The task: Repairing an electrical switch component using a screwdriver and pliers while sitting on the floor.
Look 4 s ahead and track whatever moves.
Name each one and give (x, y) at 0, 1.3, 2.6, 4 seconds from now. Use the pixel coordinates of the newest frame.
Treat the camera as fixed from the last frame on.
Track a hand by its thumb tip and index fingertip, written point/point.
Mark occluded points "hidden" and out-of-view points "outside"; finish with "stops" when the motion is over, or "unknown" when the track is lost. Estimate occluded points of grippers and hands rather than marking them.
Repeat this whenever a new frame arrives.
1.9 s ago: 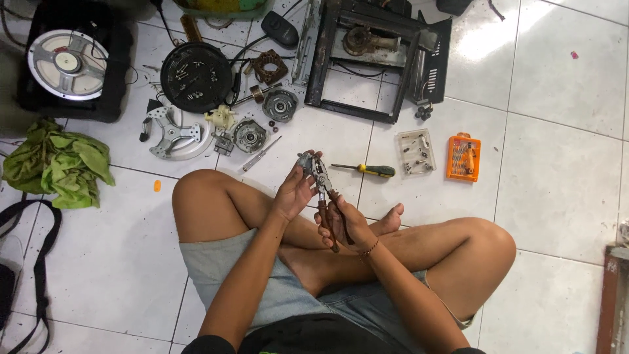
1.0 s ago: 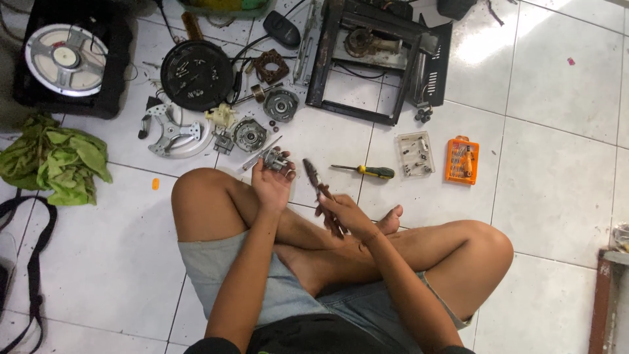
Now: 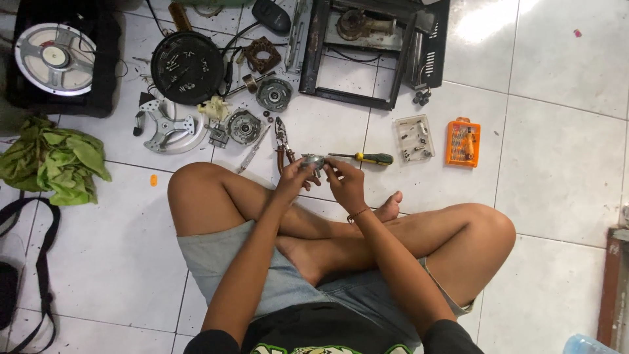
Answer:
right hand: (327, 165)/(326, 159) (332, 166)/(329, 160) (357, 159)/(357, 160) (435, 138)/(432, 132)

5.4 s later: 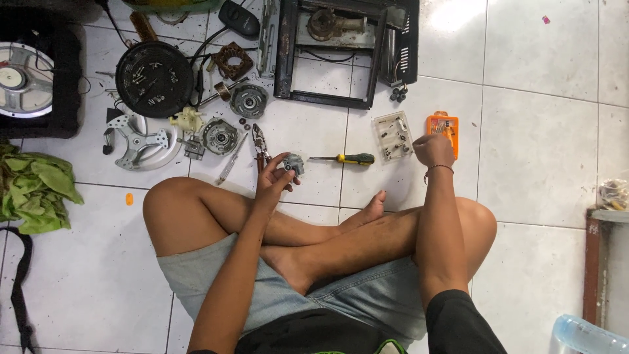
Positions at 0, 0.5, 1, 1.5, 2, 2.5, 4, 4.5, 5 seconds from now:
left hand: (294, 172)/(288, 153) (294, 173)/(288, 153) (294, 173)/(289, 153) (295, 173)/(290, 153) (295, 173)/(290, 154) (299, 175)/(294, 154) (304, 180)/(298, 156) (302, 180)/(297, 155) (299, 176)/(293, 153)
right hand: (416, 146)/(415, 143) (416, 153)/(416, 153) (419, 154)/(412, 152) (425, 151)/(416, 145) (416, 148)/(410, 146) (414, 135)/(410, 130) (316, 169)/(312, 164) (336, 161)/(335, 156) (296, 192)/(298, 192)

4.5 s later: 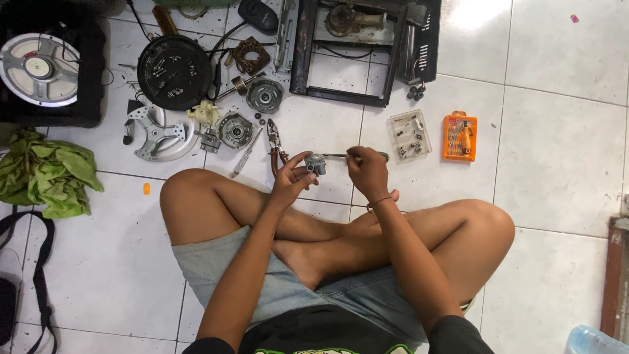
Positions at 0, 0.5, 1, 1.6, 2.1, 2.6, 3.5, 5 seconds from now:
small gray metal switch component: (316, 163) (312, 160) (305, 159) (304, 158) (312, 163) (315, 163) (314, 163) (290, 157)
thin clear tester screwdriver: (245, 154) (245, 154) (256, 145) (336, 170) (341, 179) (341, 176) (338, 178) (256, 161)
left hand: (315, 177)/(310, 152) (311, 173)/(306, 150) (305, 176)/(297, 144) (305, 177)/(296, 146) (315, 177)/(306, 152) (317, 177)/(308, 153) (316, 177)/(307, 153) (289, 171)/(279, 148)
right hand: (349, 159)/(348, 154) (307, 189)/(309, 189) (297, 179)/(301, 184) (333, 173)/(334, 164) (351, 182)/(356, 176) (342, 178)/(348, 173) (338, 181)/(345, 176) (311, 180)/(310, 181)

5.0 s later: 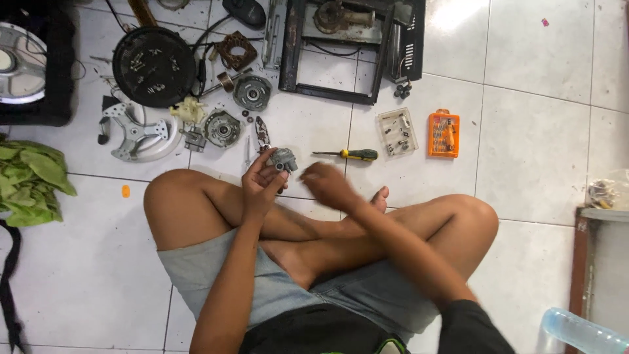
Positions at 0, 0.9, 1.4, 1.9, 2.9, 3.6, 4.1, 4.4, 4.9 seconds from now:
small gray metal switch component: (284, 159) (298, 164) (299, 164) (299, 165) (304, 167) (304, 168) (305, 167) (305, 166) (299, 165)
small metal screwdriver bit: hidden hidden hidden (407, 135) (343, 156) hidden hidden hidden hidden
left hand: (284, 174)/(273, 150) (298, 176)/(290, 154) (298, 177)/(291, 154) (299, 177)/(291, 155) (306, 178)/(299, 156) (309, 180)/(301, 158) (310, 181)/(302, 158) (309, 179)/(298, 157) (307, 177)/(293, 156)
right hand: (305, 182)/(304, 183) (411, 150)/(414, 143) (410, 151)/(410, 146) (410, 140)/(412, 136) (348, 152)/(344, 150) (312, 174)/(308, 169) (312, 174)/(307, 168) (320, 167)/(316, 162) (312, 172)/(310, 165)

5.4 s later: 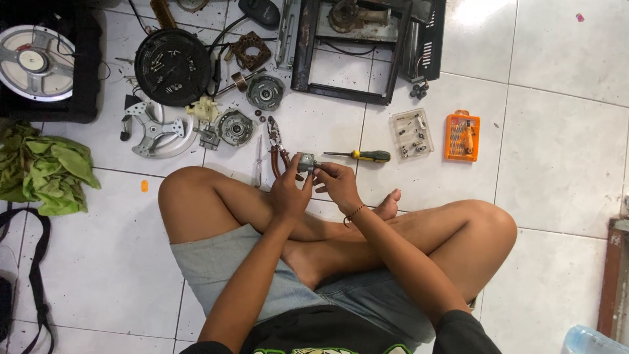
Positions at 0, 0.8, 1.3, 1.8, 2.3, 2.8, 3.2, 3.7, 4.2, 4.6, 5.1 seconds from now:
small metal screwdriver bit: (316, 167) (333, 155) (315, 172) (314, 172) (316, 175) (317, 175) (318, 175) (316, 174) stops
right hand: (317, 171)/(314, 166) (337, 156)/(336, 153) (318, 173)/(314, 170) (317, 177)/(319, 164) (319, 178)/(318, 170) (318, 178)/(314, 175) (320, 178)/(316, 175) (318, 178)/(315, 173) (318, 178)/(313, 175) (320, 173)/(318, 168) (319, 176)/(316, 170)

